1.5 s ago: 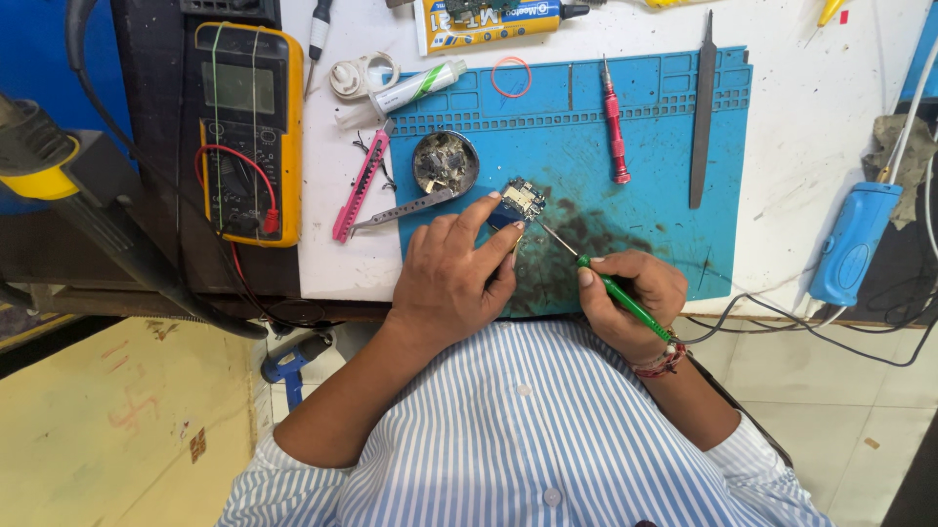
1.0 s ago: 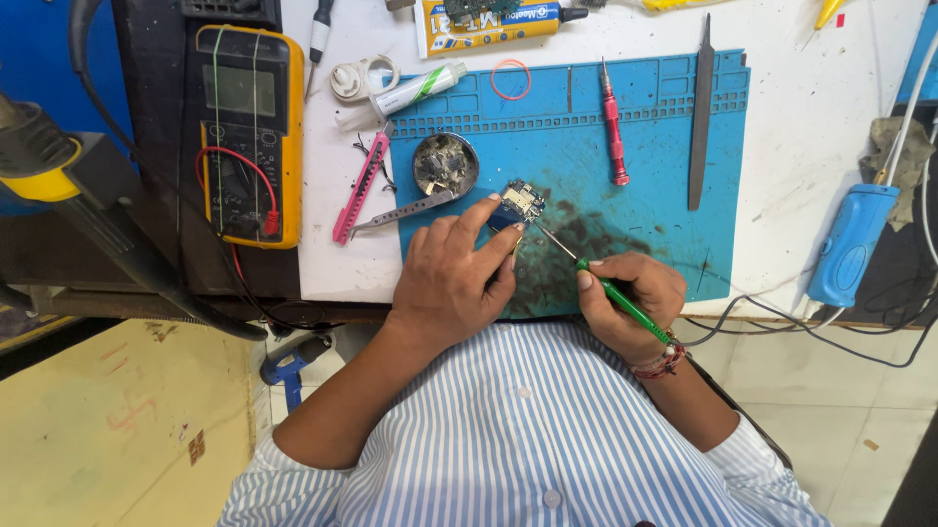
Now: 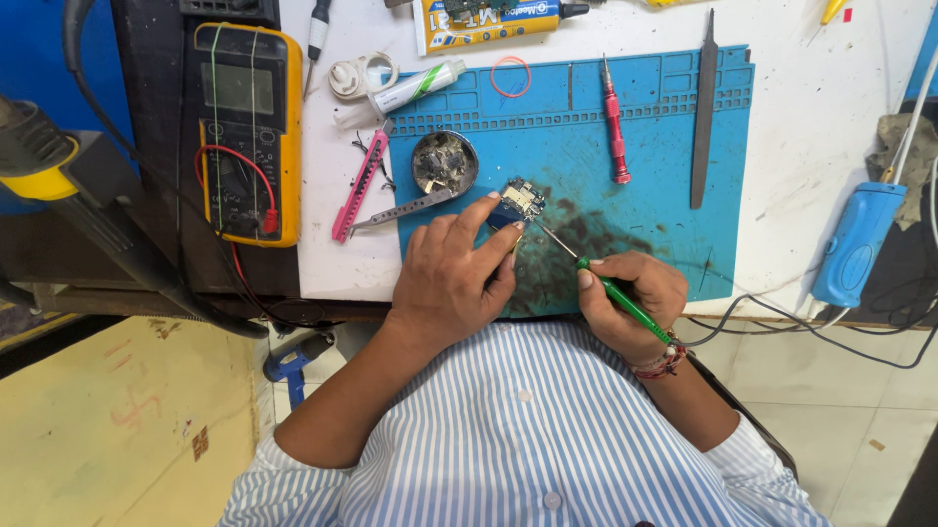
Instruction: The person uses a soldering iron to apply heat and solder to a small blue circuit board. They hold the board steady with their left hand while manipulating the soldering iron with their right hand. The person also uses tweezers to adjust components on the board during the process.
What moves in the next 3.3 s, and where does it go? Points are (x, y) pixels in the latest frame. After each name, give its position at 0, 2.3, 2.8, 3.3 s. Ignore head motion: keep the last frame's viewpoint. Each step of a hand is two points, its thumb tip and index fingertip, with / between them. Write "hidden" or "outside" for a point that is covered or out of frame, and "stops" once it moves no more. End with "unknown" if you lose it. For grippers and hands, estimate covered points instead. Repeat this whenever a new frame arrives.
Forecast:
green-handled metal-tipped tool: (608, 285) (611, 305) stops
right hand: (585, 270)/(595, 268) (591, 288)/(603, 286) stops

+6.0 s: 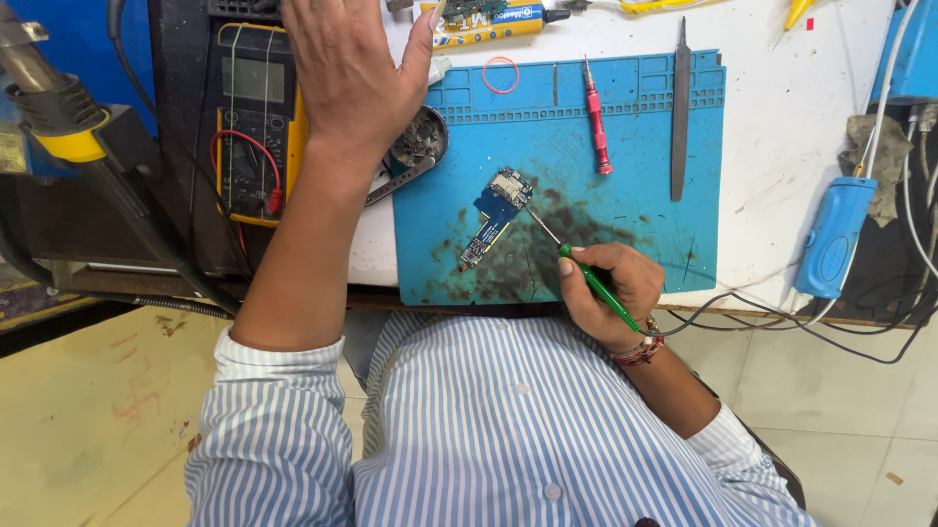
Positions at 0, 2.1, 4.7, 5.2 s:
left hand: (418, 22)/outside (490, 34)/(450, 1) unknown

